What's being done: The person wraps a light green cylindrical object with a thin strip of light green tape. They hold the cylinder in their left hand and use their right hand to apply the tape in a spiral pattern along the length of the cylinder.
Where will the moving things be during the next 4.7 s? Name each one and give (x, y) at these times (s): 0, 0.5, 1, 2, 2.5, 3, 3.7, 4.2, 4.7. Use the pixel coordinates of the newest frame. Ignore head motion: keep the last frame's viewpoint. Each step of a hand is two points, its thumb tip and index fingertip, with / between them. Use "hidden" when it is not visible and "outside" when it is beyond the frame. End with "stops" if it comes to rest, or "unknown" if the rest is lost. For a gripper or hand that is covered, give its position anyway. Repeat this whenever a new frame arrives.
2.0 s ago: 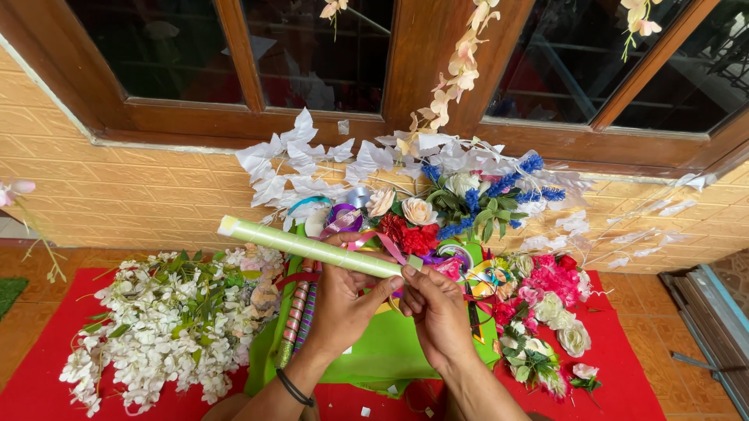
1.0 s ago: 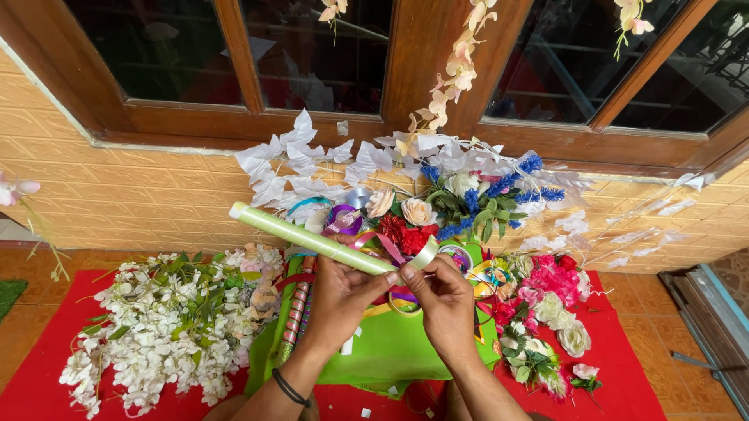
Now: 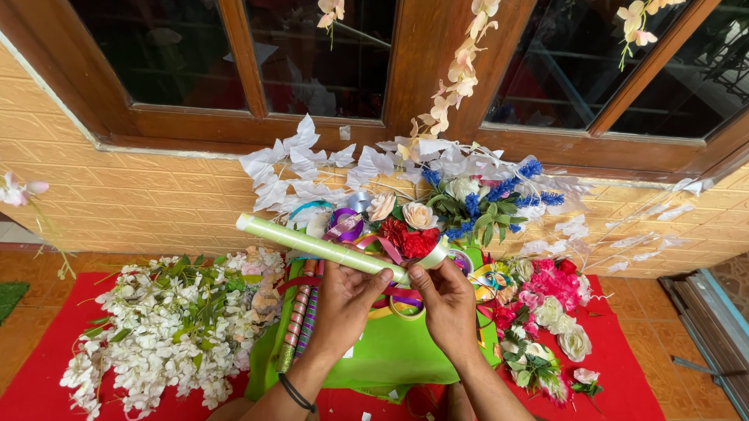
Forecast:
light green wrapped tube: (323, 249) (296, 250) (292, 247) (318, 245) (327, 239) (329, 240) (331, 241) (332, 239) (333, 246)
light green tape strip: (432, 257) (399, 285) (395, 294) (429, 270) (430, 259) (436, 260) (437, 261) (439, 262) (446, 259)
left hand: (387, 275)/(367, 250) (361, 258)/(336, 238) (361, 258)/(335, 242) (387, 273)/(364, 251) (375, 264)/(367, 250) (377, 265)/(371, 251) (380, 267)/(374, 251) (382, 271)/(375, 247) (393, 278)/(382, 260)
right hand: (413, 270)/(407, 263) (377, 302)/(376, 286) (376, 305)/(374, 293) (409, 279)/(402, 270) (412, 272)/(410, 268) (415, 274)/(413, 272) (418, 274)/(415, 273) (423, 274)/(418, 276) (427, 272)/(419, 272)

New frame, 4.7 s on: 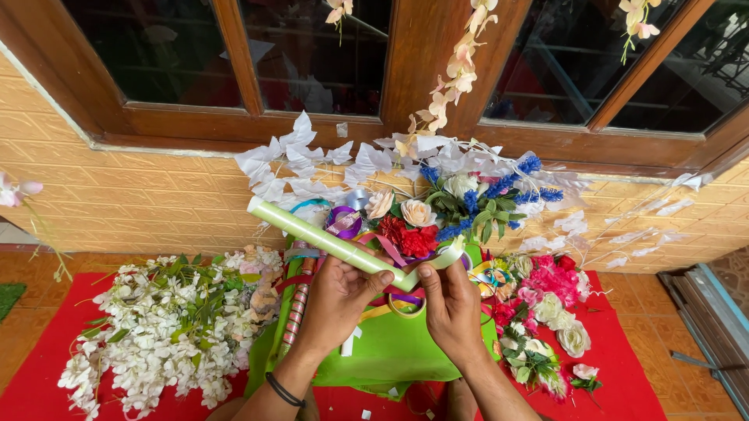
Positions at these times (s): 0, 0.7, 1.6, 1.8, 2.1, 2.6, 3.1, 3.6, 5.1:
light green wrapped tube: (330, 244) (306, 254) (307, 252) (306, 261) (307, 272) (312, 275) (318, 279) (317, 289) (306, 306)
light green tape strip: (444, 257) (443, 268) (375, 310) (399, 276) (397, 279) (399, 284) (406, 277) (407, 277) (407, 271)
left hand: (390, 277)/(379, 259) (381, 274)/(357, 255) (379, 283)/(353, 260) (385, 285)/(360, 263) (388, 289)/(366, 270) (391, 290)/(368, 273) (396, 287)/(374, 272) (404, 291)/(376, 275) (402, 298)/(378, 280)
right hand: (425, 271)/(416, 270) (417, 282)/(406, 264) (437, 263)/(430, 254) (405, 278)/(404, 287) (402, 278)/(401, 296) (403, 276)/(414, 302) (411, 272)/(402, 285) (414, 271)/(405, 287) (414, 282)/(408, 290)

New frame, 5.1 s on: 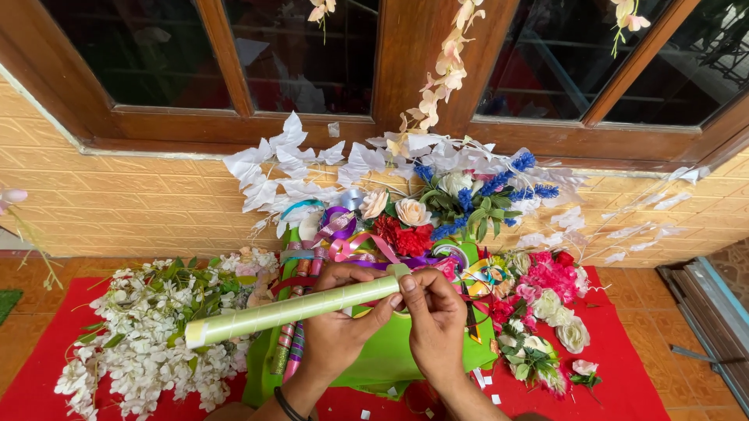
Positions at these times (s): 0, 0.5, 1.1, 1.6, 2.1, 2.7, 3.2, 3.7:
light green wrapped tube: (297, 309) (303, 333) (301, 331) (307, 349) (303, 335) (324, 354) (330, 345) (348, 358)
left hand: (394, 299)/(369, 282) (393, 300)/(375, 283) (392, 301)/(379, 284) (393, 303)/(385, 287) (396, 300)/(383, 283) (393, 306)/(393, 292) (388, 298)/(386, 280) (394, 297)/(393, 297)
right hand: (406, 282)/(401, 291) (403, 280)/(402, 294) (399, 288)/(396, 299) (403, 284)/(399, 301) (402, 281)/(397, 297) (402, 280)/(405, 301) (414, 276)/(412, 291) (413, 294)/(410, 305)

